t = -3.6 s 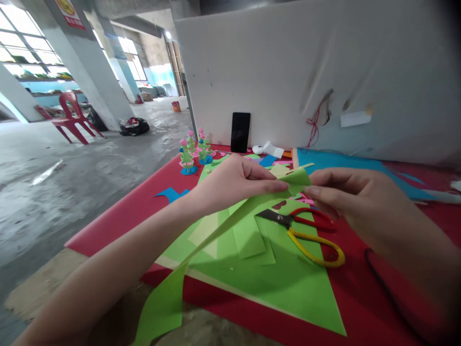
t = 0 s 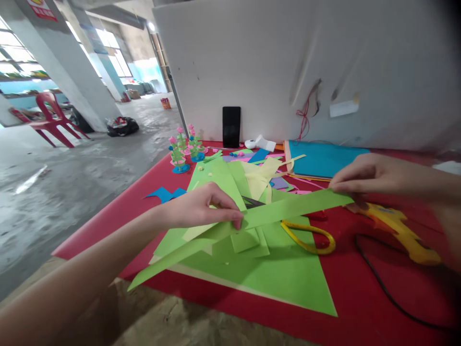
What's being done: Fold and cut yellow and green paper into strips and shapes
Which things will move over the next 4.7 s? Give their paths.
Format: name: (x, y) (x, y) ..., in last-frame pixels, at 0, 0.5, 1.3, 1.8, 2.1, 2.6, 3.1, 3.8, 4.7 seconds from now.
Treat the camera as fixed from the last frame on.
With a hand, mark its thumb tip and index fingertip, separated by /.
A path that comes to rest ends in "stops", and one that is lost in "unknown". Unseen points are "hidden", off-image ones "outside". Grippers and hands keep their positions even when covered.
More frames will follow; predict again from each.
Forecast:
long green paper strip: (252, 218) (256, 243) (267, 237) (268, 244) (268, 243) (271, 244) (267, 258) (283, 238) (285, 247)
left hand: (245, 218)/(239, 231) (251, 233)/(249, 247) (261, 230)/(261, 240) (264, 241)/(259, 249) (266, 242)/(265, 253) (267, 245)/(268, 258) (271, 252)/(264, 262) (233, 240)/(228, 245) (228, 214)/(230, 214)

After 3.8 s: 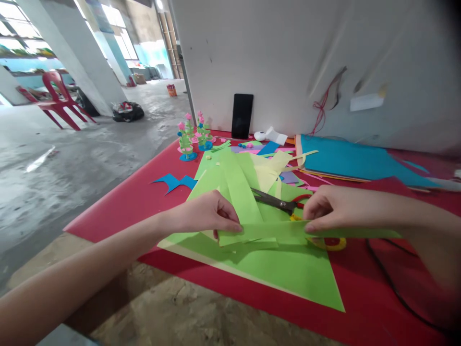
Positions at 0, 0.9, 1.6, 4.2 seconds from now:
long green paper strip: (295, 232) (297, 241) (356, 265) (260, 197)
left hand: (243, 230)/(237, 235) (239, 203)/(240, 204) (241, 231)/(248, 233) (191, 195)/(208, 171)
right hand: (309, 229)/(320, 239) (275, 228)/(278, 241) (262, 235)/(260, 248) (319, 201)/(315, 206)

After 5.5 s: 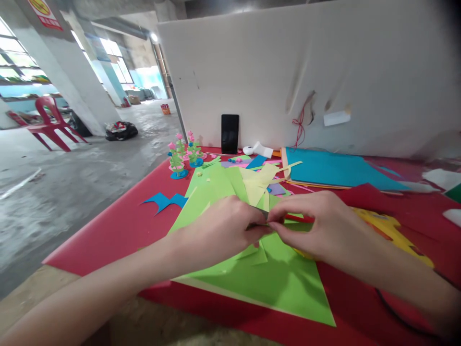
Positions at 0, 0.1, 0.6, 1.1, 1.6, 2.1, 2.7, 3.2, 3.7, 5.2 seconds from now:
long green paper strip: (254, 248) (251, 249) (269, 219) (251, 203) (249, 225) (262, 200) (263, 209) (258, 194) (262, 204) (303, 215)
left hand: (269, 229)/(265, 239) (268, 228)/(263, 241) (264, 219)/(260, 234) (246, 205)/(238, 219) (265, 224)/(256, 235) (256, 206)/(244, 214) (251, 215)/(249, 223) (248, 198)/(241, 203) (256, 207)/(247, 211) (242, 205)/(245, 208)
right hand: (278, 223)/(270, 231) (278, 223)/(271, 231) (294, 209)/(296, 216) (328, 169)/(331, 172) (271, 220)/(264, 224) (309, 176)/(307, 179) (271, 213)/(265, 211) (316, 167)/(309, 173) (280, 213)/(273, 204) unknown

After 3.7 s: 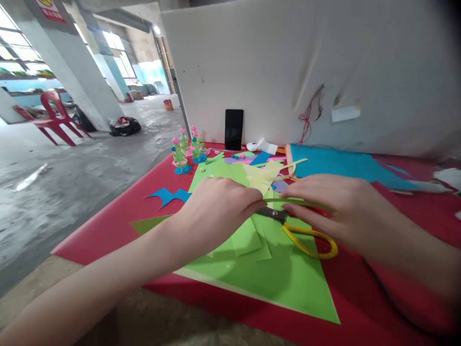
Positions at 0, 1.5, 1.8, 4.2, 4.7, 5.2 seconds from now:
long green paper strip: (268, 200) (310, 212) (302, 208) (309, 220) (289, 214) (299, 225)
left hand: (261, 203)/(252, 207) (247, 201)/(250, 204) (254, 211)/(261, 217) (267, 214)/(277, 218) (255, 203)/(258, 205) (267, 199)/(273, 201)

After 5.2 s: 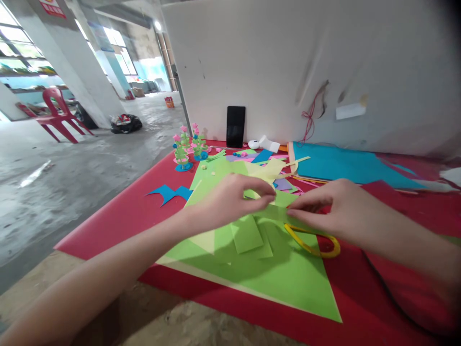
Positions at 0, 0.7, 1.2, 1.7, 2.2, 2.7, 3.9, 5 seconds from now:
long green paper strip: (303, 223) (300, 208) (303, 201) (300, 200) (297, 179) (303, 206) (315, 196) (317, 196)
left hand: (269, 197)/(276, 199) (250, 186)/(254, 191) (250, 170)/(253, 168) (271, 201)/(273, 206) (259, 173)/(262, 180) (273, 197)/(273, 200) (224, 161)/(225, 163) (223, 162)/(226, 165)

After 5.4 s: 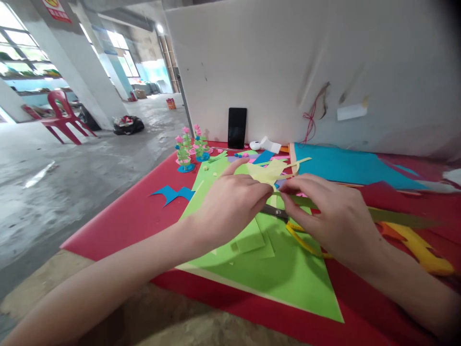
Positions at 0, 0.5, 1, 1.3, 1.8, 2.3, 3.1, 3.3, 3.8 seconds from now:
long green paper strip: (306, 203) (297, 177) (299, 167) (296, 189) (277, 194) (276, 181) (269, 178) (274, 198) (265, 178)
left hand: (268, 193)/(267, 202) (259, 187)/(262, 192) (245, 175)/(251, 177) (260, 195)/(263, 198) (262, 199)/(265, 202) unknown
right hand: (285, 196)/(283, 192) (310, 177)/(307, 179) (338, 153)/(329, 149) (291, 191)/(288, 190) (289, 195)/(284, 196) (303, 181)/(300, 182) (304, 180)/(299, 182) (287, 198)/(283, 198) (323, 163)/(320, 164)

